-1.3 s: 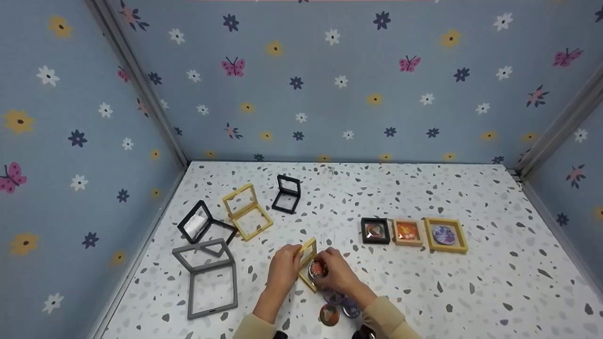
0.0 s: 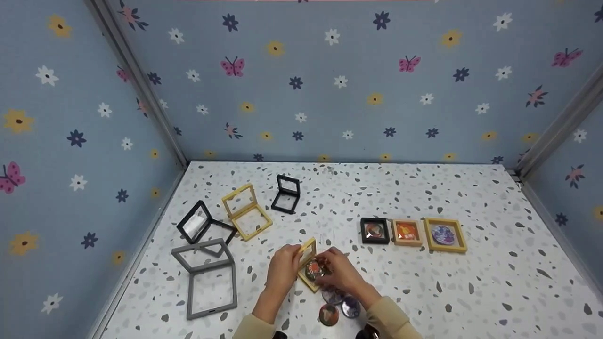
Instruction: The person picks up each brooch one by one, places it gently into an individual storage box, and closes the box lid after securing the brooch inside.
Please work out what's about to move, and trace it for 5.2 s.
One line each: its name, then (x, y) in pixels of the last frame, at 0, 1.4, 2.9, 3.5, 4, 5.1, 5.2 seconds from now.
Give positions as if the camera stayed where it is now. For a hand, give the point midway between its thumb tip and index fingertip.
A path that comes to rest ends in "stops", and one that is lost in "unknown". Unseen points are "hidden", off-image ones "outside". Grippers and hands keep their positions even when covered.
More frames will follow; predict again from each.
left hand: (296, 245) (301, 250) (316, 273) (316, 277) (313, 276) (305, 270) (300, 267)

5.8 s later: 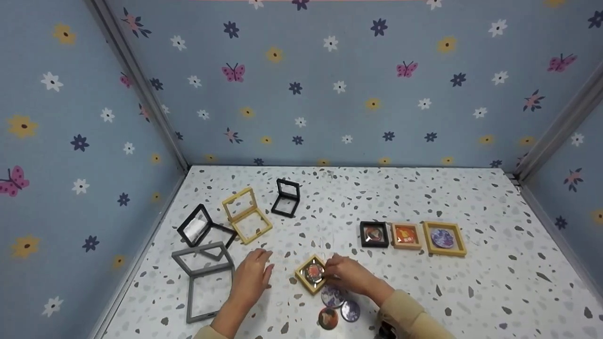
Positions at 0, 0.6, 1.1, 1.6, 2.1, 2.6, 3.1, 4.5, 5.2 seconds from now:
small yellow storage box: (314, 274) (316, 272) (323, 263) (331, 255) (334, 249) (335, 246) (337, 244) (340, 237) (341, 235)
dark round brooch with orange flower: (315, 273) (317, 271) (323, 262) (331, 254) (335, 248) (337, 245) (338, 243) (341, 238) (342, 235)
large gray storage box: (206, 281) (206, 281) (206, 281) (206, 281) (208, 280) (210, 282) (221, 280) (254, 271) (275, 266)
left hand: (266, 254) (228, 248) (191, 250) (178, 250) (180, 248) (178, 251) (187, 252) (224, 250) (245, 245)
right hand: (317, 275) (318, 275) (325, 267) (331, 259) (334, 254) (335, 251) (336, 249) (338, 243) (340, 241)

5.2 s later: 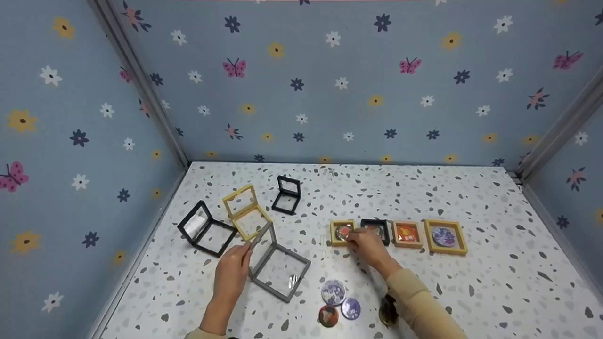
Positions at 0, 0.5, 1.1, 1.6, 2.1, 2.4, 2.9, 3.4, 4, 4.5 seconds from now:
large gray storage box: (275, 264) (283, 262) (290, 261) stops
large purple and white round brooch: (333, 292) (333, 292) (333, 292) (333, 292) (333, 292) (334, 292) (333, 292) (332, 292) (327, 288) (318, 279)
left hand: (245, 242) (254, 242) (263, 240) stops
right hand: (341, 239) (341, 237) (335, 244) (324, 267) (324, 283) (324, 286) (324, 289) (323, 290) (317, 284) (308, 275)

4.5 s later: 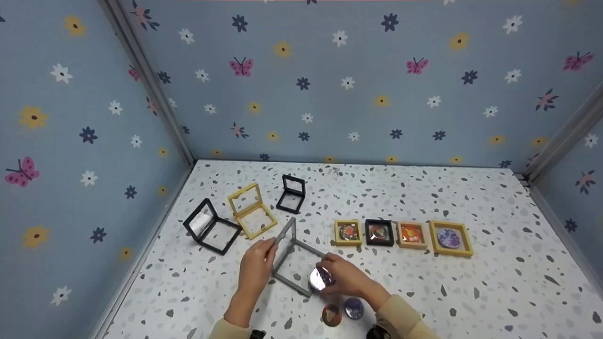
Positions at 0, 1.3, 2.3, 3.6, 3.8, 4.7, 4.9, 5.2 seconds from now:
large purple and white round brooch: (321, 278) (303, 268) stops
left hand: (271, 239) (272, 239) (272, 239) (276, 241) (279, 244) (300, 260) (304, 265) (309, 270)
right hand: (312, 274) (295, 261) (292, 261) (317, 259) stops

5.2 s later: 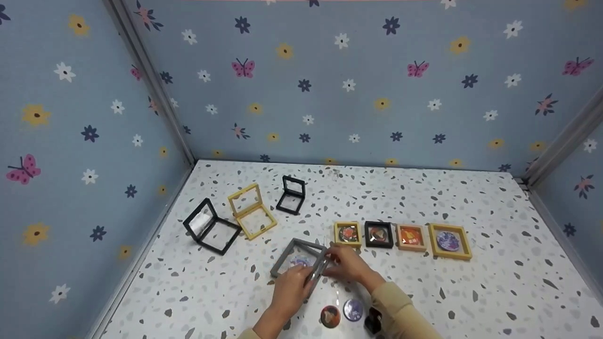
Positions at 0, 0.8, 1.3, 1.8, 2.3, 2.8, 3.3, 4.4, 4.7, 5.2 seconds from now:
large gray storage box: (300, 266) (300, 266) (300, 266) (300, 266) (302, 268) (303, 268) (304, 271) (308, 276) (315, 277) (338, 276)
large purple and white round brooch: (299, 266) (299, 266) (299, 266) (299, 266) (301, 269) (302, 269) (302, 270) (307, 275) (315, 275) (339, 273)
left hand: (308, 271) (309, 279) (307, 278) (307, 278) (309, 284) (311, 286) (293, 256) (241, 198) (235, 191) (232, 192)
right hand: (315, 261) (315, 260) (315, 259) (315, 259) (316, 259) (316, 263) (315, 273) (319, 280) (328, 281) (348, 286)

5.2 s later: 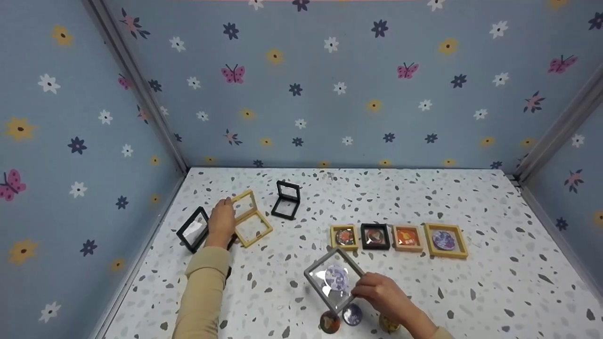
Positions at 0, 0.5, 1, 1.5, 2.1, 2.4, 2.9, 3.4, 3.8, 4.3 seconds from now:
large gray storage box: (336, 281) (363, 277) (386, 280) (406, 282) (430, 285) (441, 285) (456, 287) (461, 288) stops
large purple and white round brooch: (336, 278) (362, 275) (386, 277) (405, 279) (429, 283) (441, 282) (455, 285) (460, 285) stops
medium yellow storage box: (248, 218) (249, 221) (252, 225) (263, 239) (285, 257) (293, 260) (305, 263) (313, 265) stops
left hand: (226, 199) (226, 205) (230, 206) (237, 219) (259, 234) (268, 238) (279, 241) (287, 242) stops
right hand: (347, 290) (372, 293) (393, 298) (411, 303) (435, 306) (445, 306) (461, 306) (467, 308) stops

